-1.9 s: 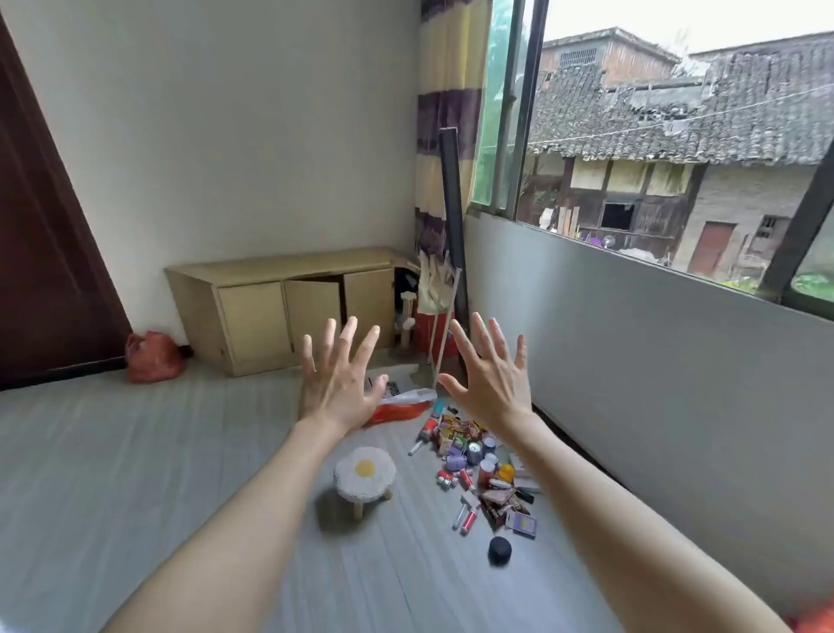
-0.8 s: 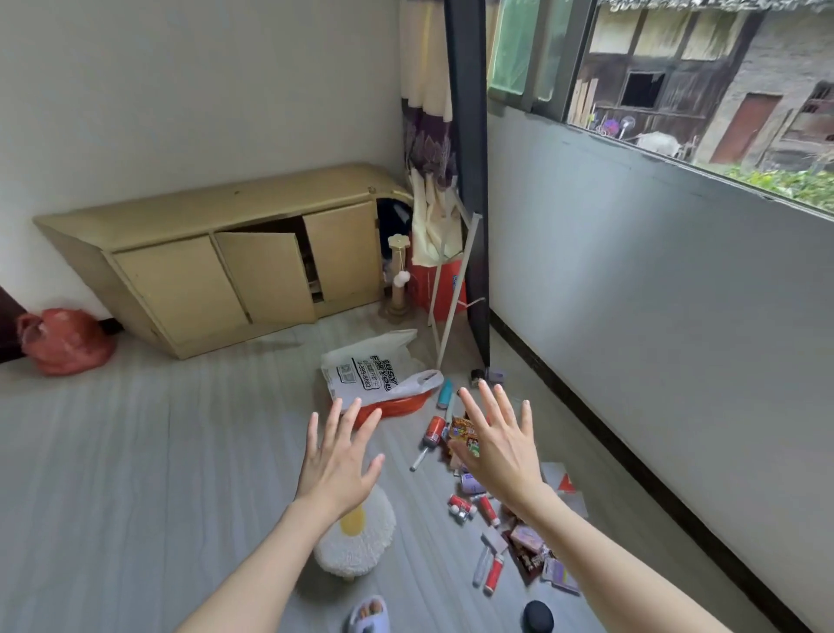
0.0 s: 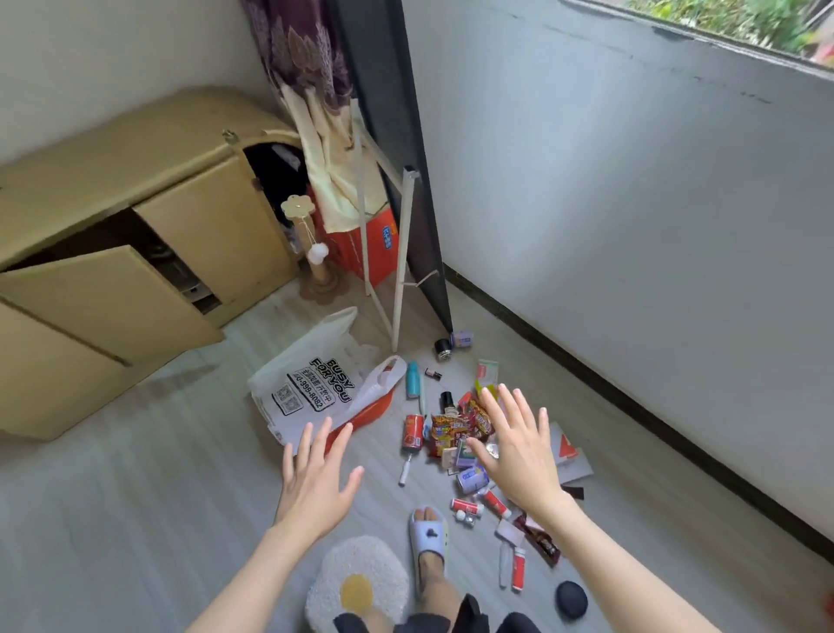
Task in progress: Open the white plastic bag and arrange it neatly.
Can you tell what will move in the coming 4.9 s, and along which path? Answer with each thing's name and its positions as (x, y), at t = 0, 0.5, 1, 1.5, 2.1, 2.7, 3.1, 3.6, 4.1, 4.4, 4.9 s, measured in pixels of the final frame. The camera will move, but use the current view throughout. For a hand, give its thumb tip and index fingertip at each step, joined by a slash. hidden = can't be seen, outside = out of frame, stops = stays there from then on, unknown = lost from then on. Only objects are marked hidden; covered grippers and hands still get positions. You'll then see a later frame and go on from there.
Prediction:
white printed plastic bag: (321, 384) (321, 384) (321, 384) (321, 384) (338, 380) (361, 398) (406, 405) (389, 399) (379, 397) (381, 404) (372, 400)
left hand: (356, 466)/(344, 416) (382, 397)/(376, 371) (339, 368)/(343, 355) (370, 379)/(363, 370) (354, 337)/(353, 342) (362, 348)/(366, 326) (396, 355)/(389, 355) (387, 348)/(386, 354) (356, 336)/(355, 332) (379, 363)/(380, 342) (371, 347)/(374, 354)
right hand: (468, 431)/(485, 382) (454, 391)/(472, 355) (390, 385)/(408, 373) (383, 384)/(388, 377) (366, 360)/(369, 360) (384, 347)/(379, 359) (423, 332)/(430, 331) (371, 371)/(387, 341) (406, 358)/(406, 358) (393, 366)/(387, 366) (390, 369)/(397, 364)

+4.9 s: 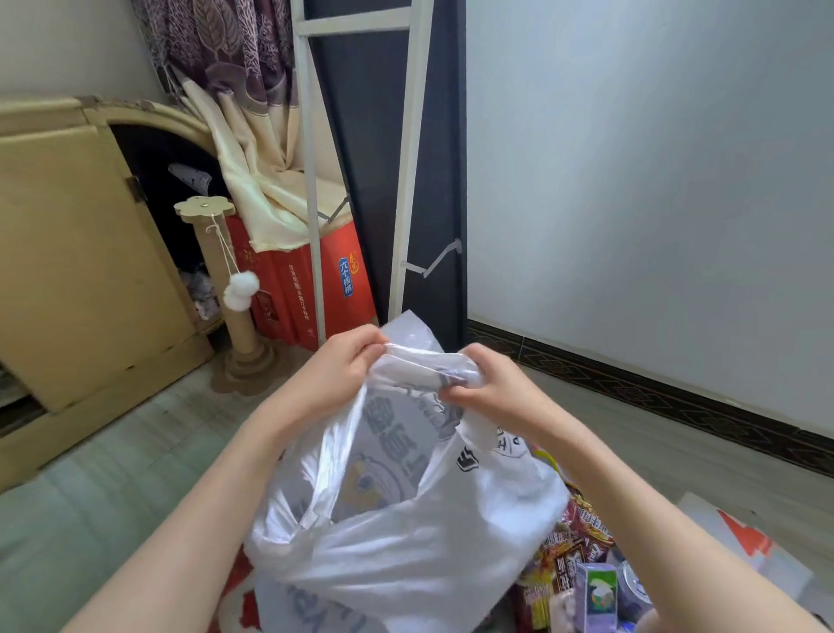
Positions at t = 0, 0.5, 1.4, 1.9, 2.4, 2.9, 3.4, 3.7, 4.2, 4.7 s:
white printed plastic bag: (407, 489) (441, 487) (419, 505) (434, 507) (435, 511) (407, 498) (382, 487) (394, 488) (419, 474) (459, 475)
left hand: (386, 340)/(394, 355) (377, 382)/(383, 383) (381, 354)/(391, 356) (344, 366)/(363, 365) (449, 377)/(455, 378) (377, 346)/(383, 366) (371, 349)/(387, 356) (348, 345)/(360, 356) (393, 330)/(403, 352) (378, 337)/(387, 322)
right hand: (438, 391)/(449, 380) (492, 376)/(474, 381) (433, 406)/(466, 376) (503, 363)/(493, 375) (468, 365)/(467, 358) (410, 429)/(425, 353) (474, 349)/(464, 365) (491, 335)/(490, 334) (429, 364)/(446, 324) (465, 339)/(462, 351)

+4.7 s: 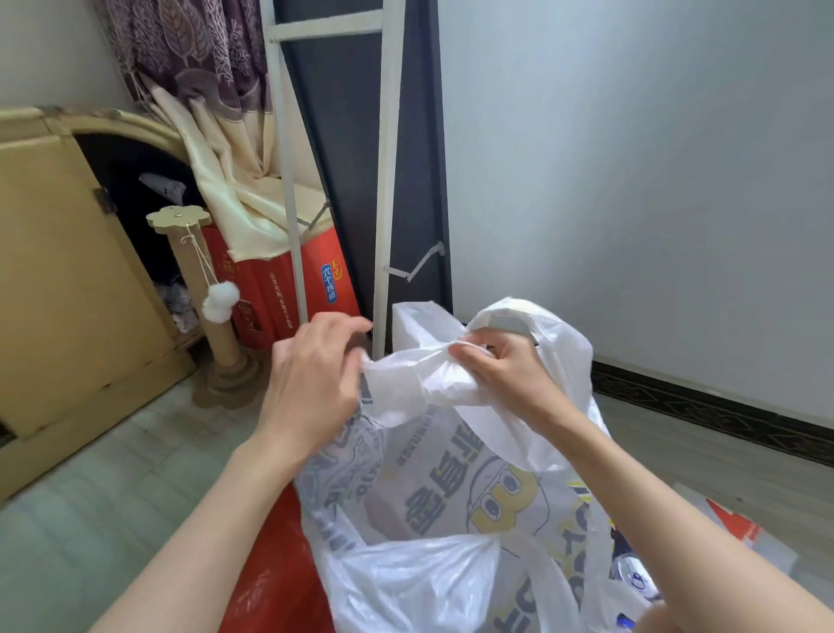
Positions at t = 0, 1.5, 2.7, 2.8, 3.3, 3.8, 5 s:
white printed plastic bag: (450, 483) (433, 506) (440, 497) (436, 508) (396, 484) (415, 492) (361, 517)
left hand: (361, 345)/(371, 329) (437, 371)/(437, 344) (382, 343)/(371, 313) (430, 380)/(419, 350) (364, 321)/(373, 331) (348, 323)/(348, 330) (347, 363)/(348, 371)
right hand: (451, 343)/(448, 355) (445, 335)/(440, 361) (443, 343)/(451, 363) (435, 342)/(442, 365) (413, 392)/(437, 334) (462, 350)/(470, 375) (451, 356)/(457, 333)

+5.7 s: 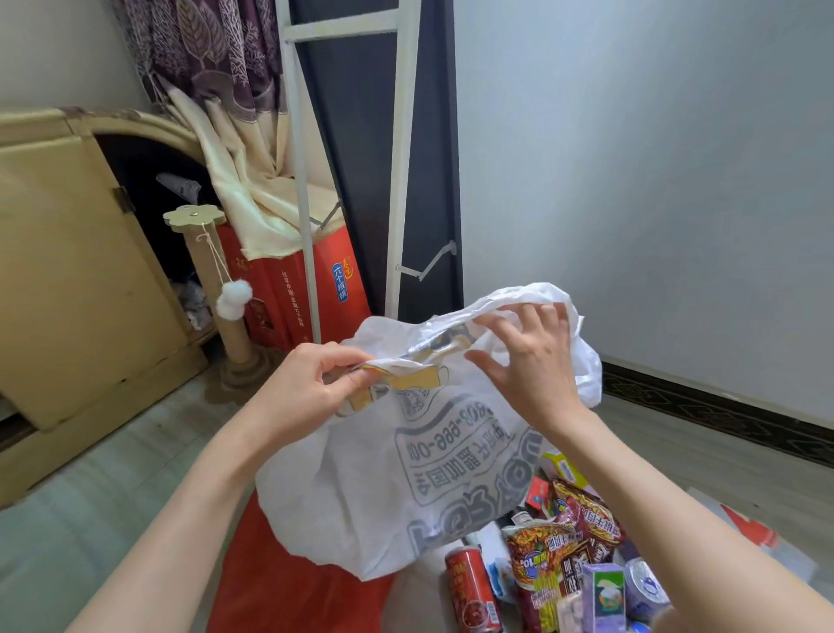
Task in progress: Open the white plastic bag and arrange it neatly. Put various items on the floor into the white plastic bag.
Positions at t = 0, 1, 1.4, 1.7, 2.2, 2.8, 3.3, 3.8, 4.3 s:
white printed plastic bag: (410, 437) (356, 513) (368, 493) (375, 464) (396, 488) (348, 459) (309, 474) (305, 494) (297, 483)
left hand: (375, 369)/(396, 366) (372, 352)/(372, 377) (330, 323)/(315, 367) (331, 310)/(326, 341) (256, 371)/(257, 377) (257, 320)/(259, 324) (309, 459)/(320, 423) (300, 467)/(310, 430) (380, 501)/(386, 471)
right hand: (468, 348)/(479, 323) (495, 373)/(476, 366) (400, 375)/(425, 353) (456, 383)/(461, 341) (502, 348)/(494, 360) (471, 387)/(464, 399) (410, 449)/(414, 455) (332, 537)/(343, 523) (453, 520)/(448, 501)

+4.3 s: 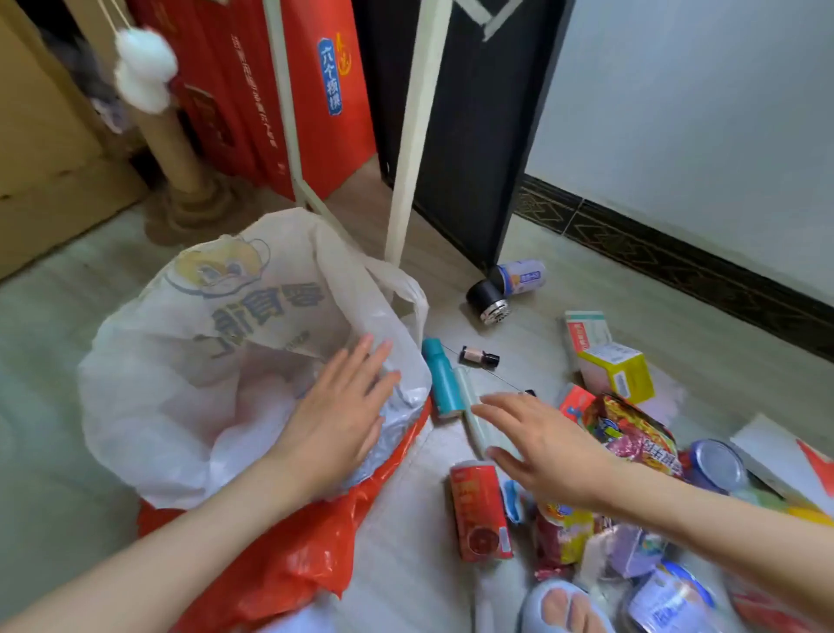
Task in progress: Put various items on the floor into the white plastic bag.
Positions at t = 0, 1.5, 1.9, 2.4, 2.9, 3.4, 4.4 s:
red can with white lid: (480, 510) (402, 443) (265, 380) (260, 387) (256, 393) stops
dark brown instant noodle packet: (567, 529) (542, 417) (369, 362) (357, 389) stops
small light blue patterned pouch: (516, 501) (516, 501) (516, 501) (516, 501) (516, 501) (505, 503) (360, 387)
amber bottle with black cap and pink label: (545, 429) (545, 429) (545, 429) (545, 429) (545, 429) (550, 433) (458, 390)
left hand: (378, 416)/(390, 373) (387, 484)/(399, 409) (269, 400)/(253, 344) (276, 409)/(272, 361) (453, 483)/(463, 447) (484, 555)/(505, 501) (370, 402)/(353, 361)
right hand: (484, 454)/(475, 421) (540, 377)/(558, 386) (388, 324)/(387, 333) (364, 387)/(360, 378) (561, 439)/(550, 419) (551, 480)/(576, 444) (458, 401)/(455, 402)

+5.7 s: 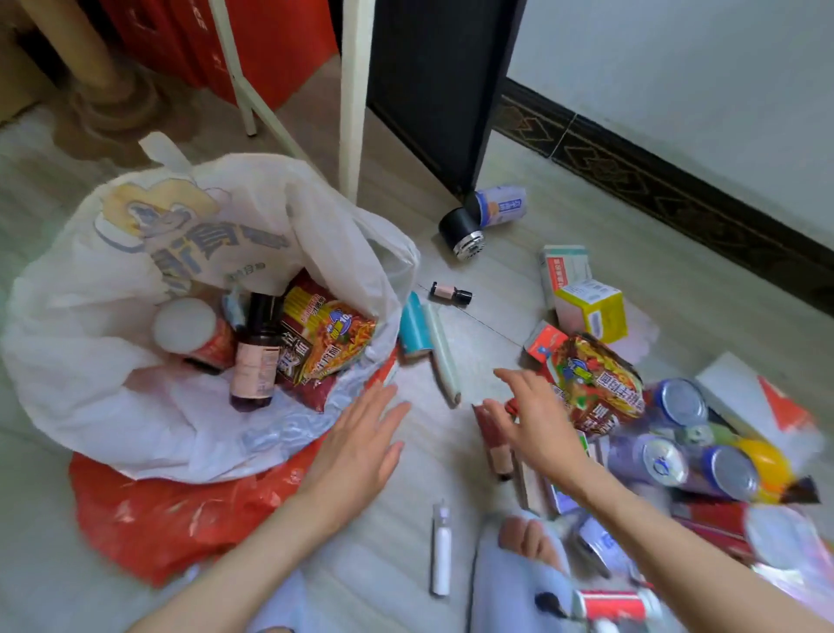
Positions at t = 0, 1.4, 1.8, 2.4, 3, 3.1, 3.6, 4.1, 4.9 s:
slim white spray bottle: (442, 548) (288, 330) (286, 314) (285, 325) (285, 325) (285, 325) (285, 325) (285, 325) hidden
purple and green box: (563, 493) (343, 351) (319, 348) stops
long pale green tube: (442, 352) (442, 352) (442, 352) (442, 352) (444, 345) (447, 349) (344, 368) (237, 318) (238, 317)
red and beige cosmetic tube: (495, 442) (495, 442) (495, 442) (495, 442) (481, 420) (485, 414) (427, 397) (294, 317) (282, 327)
left hand: (400, 443)/(406, 403) (273, 348)/(267, 332) (287, 351)/(281, 347) (411, 461)/(426, 417) (453, 369)/(434, 385) (444, 379)/(431, 392) (337, 405)/(329, 404) (249, 342)/(250, 345) (406, 378)/(409, 341)
right hand: (485, 399)/(493, 384) (339, 369)/(347, 325) (325, 325)/(332, 314) (502, 450)/(508, 449) (490, 430)/(496, 418) (489, 425)/(496, 416) (421, 391)/(418, 382) (298, 316)/(315, 303) (575, 377)/(583, 351)

